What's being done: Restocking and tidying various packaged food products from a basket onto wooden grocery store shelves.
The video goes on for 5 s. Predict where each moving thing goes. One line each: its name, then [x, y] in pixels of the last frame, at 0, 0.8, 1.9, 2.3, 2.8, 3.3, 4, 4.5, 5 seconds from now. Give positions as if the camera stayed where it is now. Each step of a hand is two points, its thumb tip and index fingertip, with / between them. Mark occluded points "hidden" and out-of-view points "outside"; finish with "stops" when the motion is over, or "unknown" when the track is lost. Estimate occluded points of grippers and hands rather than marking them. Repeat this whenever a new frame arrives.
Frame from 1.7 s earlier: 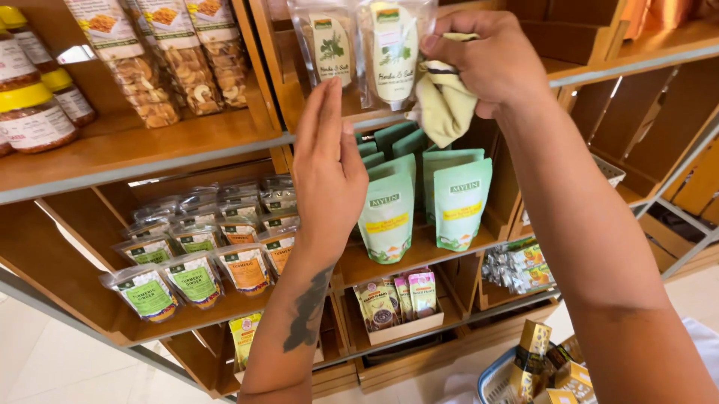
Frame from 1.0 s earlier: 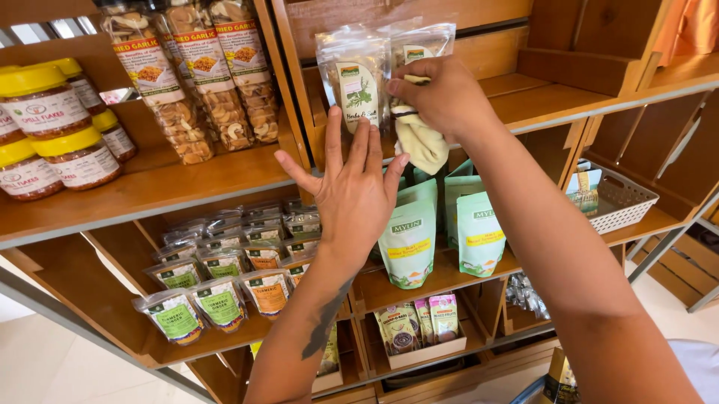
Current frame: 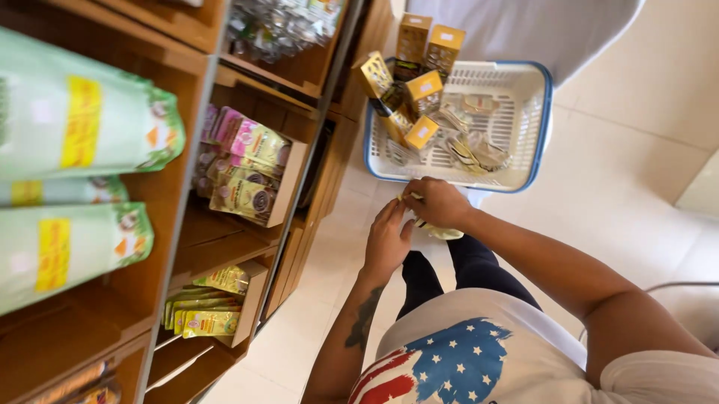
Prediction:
pale yellow cleaning cloth: [440, 228] hidden [332, 215] [240, 309] [314, 360] [289, 354] outside hidden outside
clear Herbs & Salt pouch: [452, 119] [466, 109] [323, 256] [310, 286] [198, 322] [173, 366] [93, 364] hidden hidden
left hand: [412, 223]/[407, 200] [438, 201]/[432, 182] [310, 226]/[315, 213] [301, 254]/[286, 240] [153, 325]/[171, 304] [118, 389]/[137, 349] outside unknown
right hand: [410, 202]/[410, 197] [472, 130]/[470, 132] [337, 234]/[311, 222] [269, 310]/[245, 316] [334, 356]/[307, 368] [308, 359]/[281, 362] [90, 399]/[86, 379] unknown

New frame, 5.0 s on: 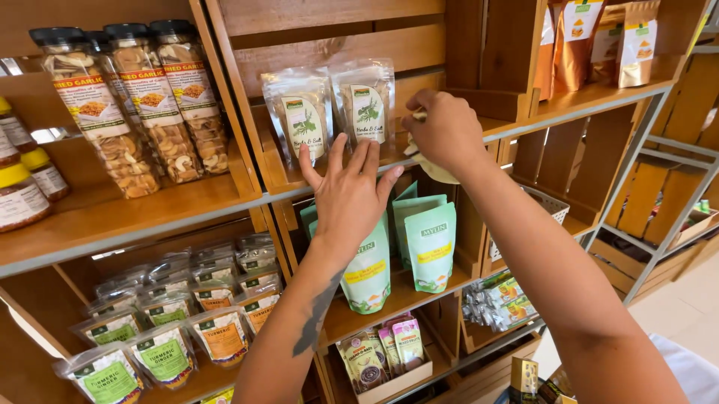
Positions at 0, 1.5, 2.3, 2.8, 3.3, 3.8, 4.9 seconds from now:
pale yellow cleaning cloth: [430, 160] outside outside outside outside [561, 387] [539, 394]
clear Herbs & Salt pouch: hidden outside outside outside [535, 399] [479, 382] [465, 390]
left hand: [400, 165]/[377, 142] outside outside outside [504, 386]/[502, 364] [471, 401]/[463, 373] [448, 391]/[449, 375]
right hand: [410, 122]/[413, 110] outside outside outside [542, 400]/outside [555, 372]/[555, 347] [532, 397]/[530, 380]

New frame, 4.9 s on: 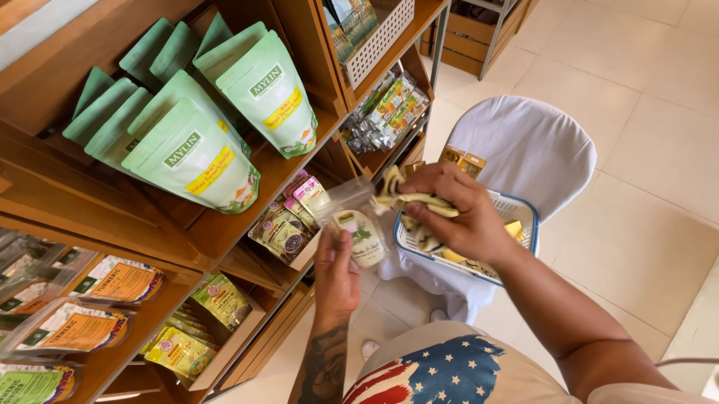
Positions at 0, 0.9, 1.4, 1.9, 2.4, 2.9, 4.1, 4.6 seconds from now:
pale yellow cleaning cloth: [413, 204] [406, 249] [389, 235] [357, 195] [333, 243] [234, 154] outside [358, 233]
clear Herbs & Salt pouch: [356, 228] [368, 231] [343, 236] [330, 249] [291, 231] [83, 97] outside outside
left hand: [346, 234]/[344, 218] [363, 237]/[340, 205] [328, 242]/[343, 231] [284, 250]/[333, 223] [302, 243]/[265, 211] [114, 208]/outside outside [334, 223]/[329, 195]
right hand: [408, 210]/[402, 195] [381, 237]/[387, 230] [395, 244]/[388, 212] [366, 206]/[348, 200] [317, 276]/[311, 239] [163, 95]/[147, 82] [3, 141]/outside [334, 225]/[321, 199]

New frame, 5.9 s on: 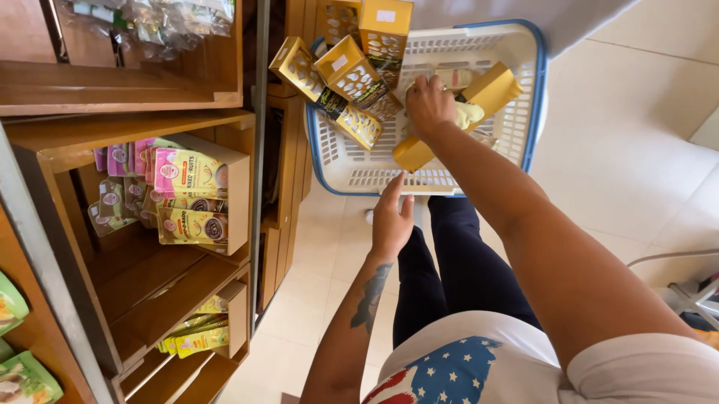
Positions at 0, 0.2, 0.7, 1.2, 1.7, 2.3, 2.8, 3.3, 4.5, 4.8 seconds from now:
pale yellow cleaning cloth: [466, 114] [472, 107] [458, 133] [355, 349] outside outside outside outside hidden hidden
clear Herbs & Salt pouch: hidden hidden [420, 105] [268, 329] [251, 392] outside outside outside hidden hidden
left hand: [411, 196]/[404, 171] [405, 197]/[397, 175] [384, 209]/[377, 188] [306, 327]/[274, 248] [227, 355]/[238, 310] outside/[97, 386] outside/[131, 386] outside unknown
right hand: [415, 99]/[420, 96] [423, 94]/[425, 82] [435, 97]/[440, 91] [310, 337]/[304, 312] outside outside outside outside unknown

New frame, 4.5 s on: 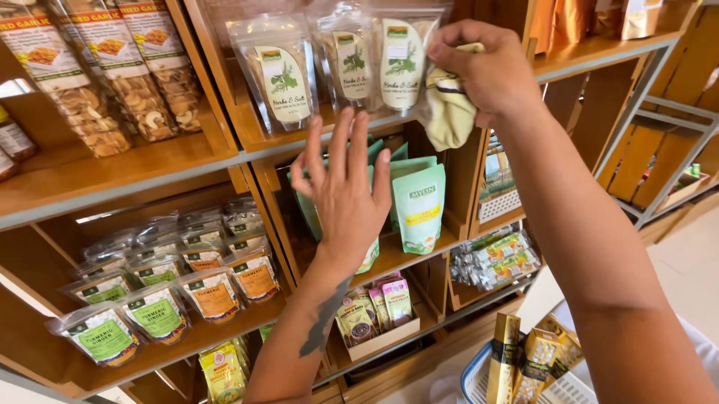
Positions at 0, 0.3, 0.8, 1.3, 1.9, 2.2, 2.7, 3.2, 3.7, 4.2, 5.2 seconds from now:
pale yellow cleaning cloth: [449, 107] [414, 99] [420, 117] [458, 213] outside outside [560, 400] [564, 392] [510, 356] [516, 369] [533, 400]
clear Herbs & Salt pouch: [401, 58] [364, 57] [360, 58] [365, 70] hidden hidden hidden hidden hidden hidden hidden
clear Herbs & Salt pouch: hidden hidden hidden hidden hidden [625, 316] [625, 316] [625, 316] [625, 316] [590, 335] [563, 310]
tall gold carton: [569, 394] [569, 394] [569, 394] [569, 394] [569, 394] [569, 394] [571, 363] [578, 357] [523, 321] [462, 398] [462, 398]
left hand: [387, 150]/[364, 113] [412, 130]/[370, 94] [414, 130]/[371, 99] [437, 227]/[428, 181] outside/[503, 389] outside/[519, 392] outside/[516, 383] outside/[516, 383] [504, 398]/[498, 373] [505, 391]/[502, 366] [508, 369]/[494, 352]
right hand: [436, 51]/[433, 47] [395, 50]/[395, 51] [393, 91]/[400, 81] [441, 196]/[438, 169] [503, 397]/[504, 383] [554, 403]/outside [583, 380]/[584, 392] [573, 363]/[579, 375] [504, 346]/[516, 340] [588, 377]/[596, 355] [528, 371]/[528, 368]

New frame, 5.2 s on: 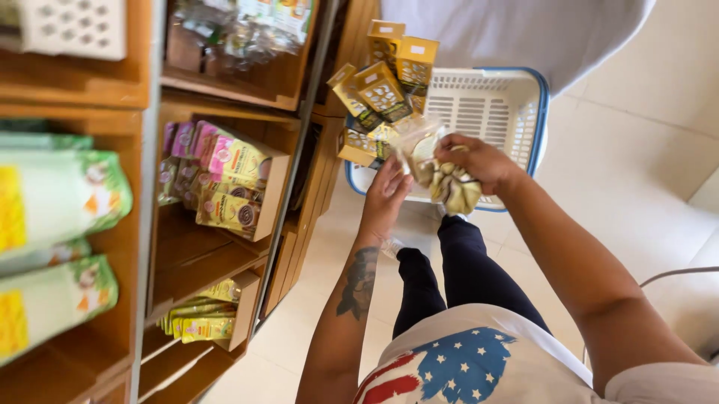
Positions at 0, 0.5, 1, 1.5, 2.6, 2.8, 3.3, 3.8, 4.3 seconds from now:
pale yellow cleaning cloth: [455, 185] [375, 215] [225, 332] [261, 380] outside outside outside outside hidden
left hand: [413, 175]/[392, 153] [278, 244]/[288, 224] [195, 367]/[208, 320] outside/[59, 386] outside outside outside outside unknown
right hand: [438, 155]/[437, 146] [371, 169]/[367, 153] [202, 324]/[185, 314] [267, 366]/[204, 388] outside outside outside outside unknown

